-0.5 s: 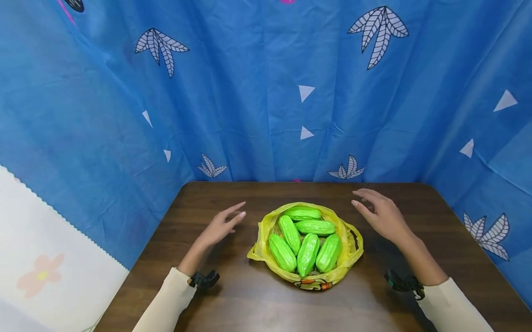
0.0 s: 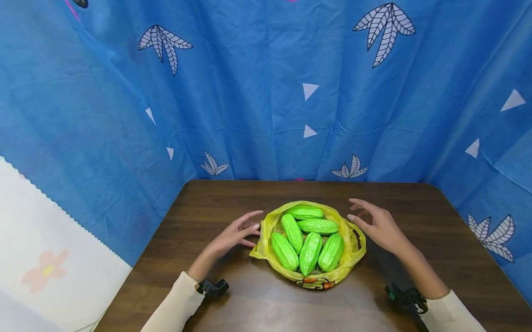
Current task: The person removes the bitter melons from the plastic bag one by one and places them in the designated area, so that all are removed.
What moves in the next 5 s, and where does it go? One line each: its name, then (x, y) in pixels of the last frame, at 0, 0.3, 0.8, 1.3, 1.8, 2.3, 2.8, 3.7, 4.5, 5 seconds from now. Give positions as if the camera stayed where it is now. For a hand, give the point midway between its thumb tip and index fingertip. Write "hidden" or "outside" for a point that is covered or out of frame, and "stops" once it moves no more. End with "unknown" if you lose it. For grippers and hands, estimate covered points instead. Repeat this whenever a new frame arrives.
left hand: (259, 221) (264, 224) (268, 224) (270, 227) stops
right hand: (350, 210) (344, 220) (338, 226) (334, 224) (333, 224) (331, 226) (331, 227) (330, 228) (334, 224) (338, 220)

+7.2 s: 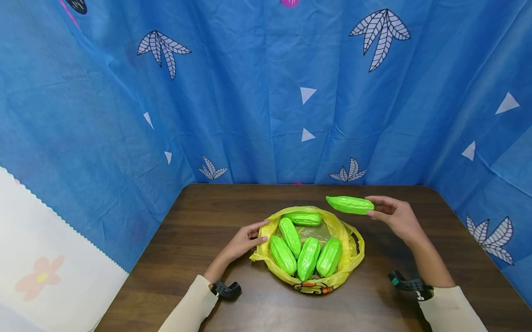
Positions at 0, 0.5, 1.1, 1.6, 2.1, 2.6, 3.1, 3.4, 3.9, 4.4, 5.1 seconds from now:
green bitter melon: (351, 205) (359, 204) (367, 205) (374, 206) (378, 211) stops
right hand: (369, 206) (377, 205) (386, 207) (394, 209) (397, 213) (399, 215) (400, 216) (399, 217) (398, 218) (398, 217) (405, 212)

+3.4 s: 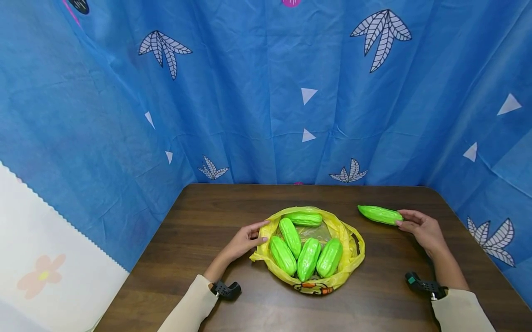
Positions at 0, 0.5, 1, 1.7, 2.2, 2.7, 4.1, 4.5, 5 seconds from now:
right hand: (399, 218) (399, 219) (399, 218) (405, 213) (402, 200) (366, 221) (336, 247) (337, 248) (336, 251)

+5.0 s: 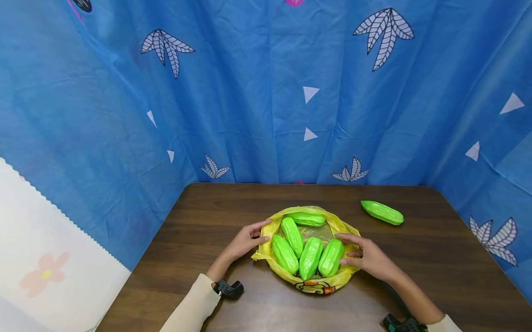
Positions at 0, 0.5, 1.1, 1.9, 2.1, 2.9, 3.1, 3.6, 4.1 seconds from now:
green bitter melon: (331, 258) (330, 259) (330, 261) (331, 263) (333, 263) (334, 262) (334, 261) (338, 256) (342, 249)
right hand: (338, 250) (337, 252) (337, 255) (340, 259) (341, 260) (343, 258) (344, 256) (349, 250) (354, 245)

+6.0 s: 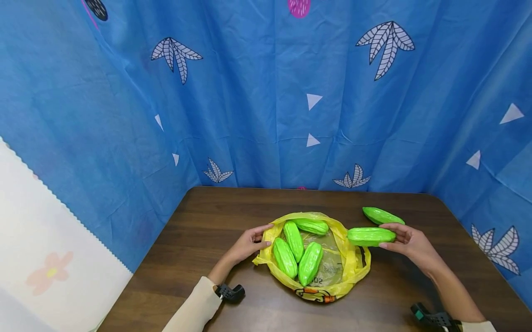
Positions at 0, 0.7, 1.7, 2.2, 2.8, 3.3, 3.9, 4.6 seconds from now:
green bitter melon: (372, 237) (381, 234) (389, 234) stops
right hand: (383, 236) (392, 235) (399, 236) stops

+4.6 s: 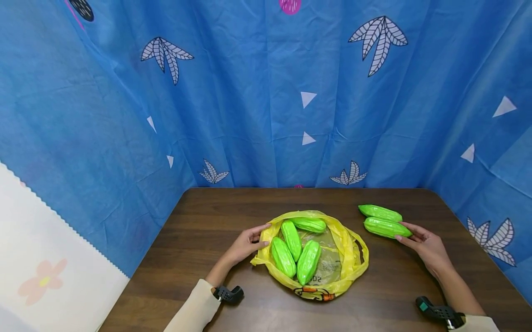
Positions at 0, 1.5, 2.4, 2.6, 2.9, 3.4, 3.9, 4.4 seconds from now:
right hand: (401, 230) (407, 228) (399, 217) (389, 219) (369, 226) (350, 235) (338, 237) (328, 239)

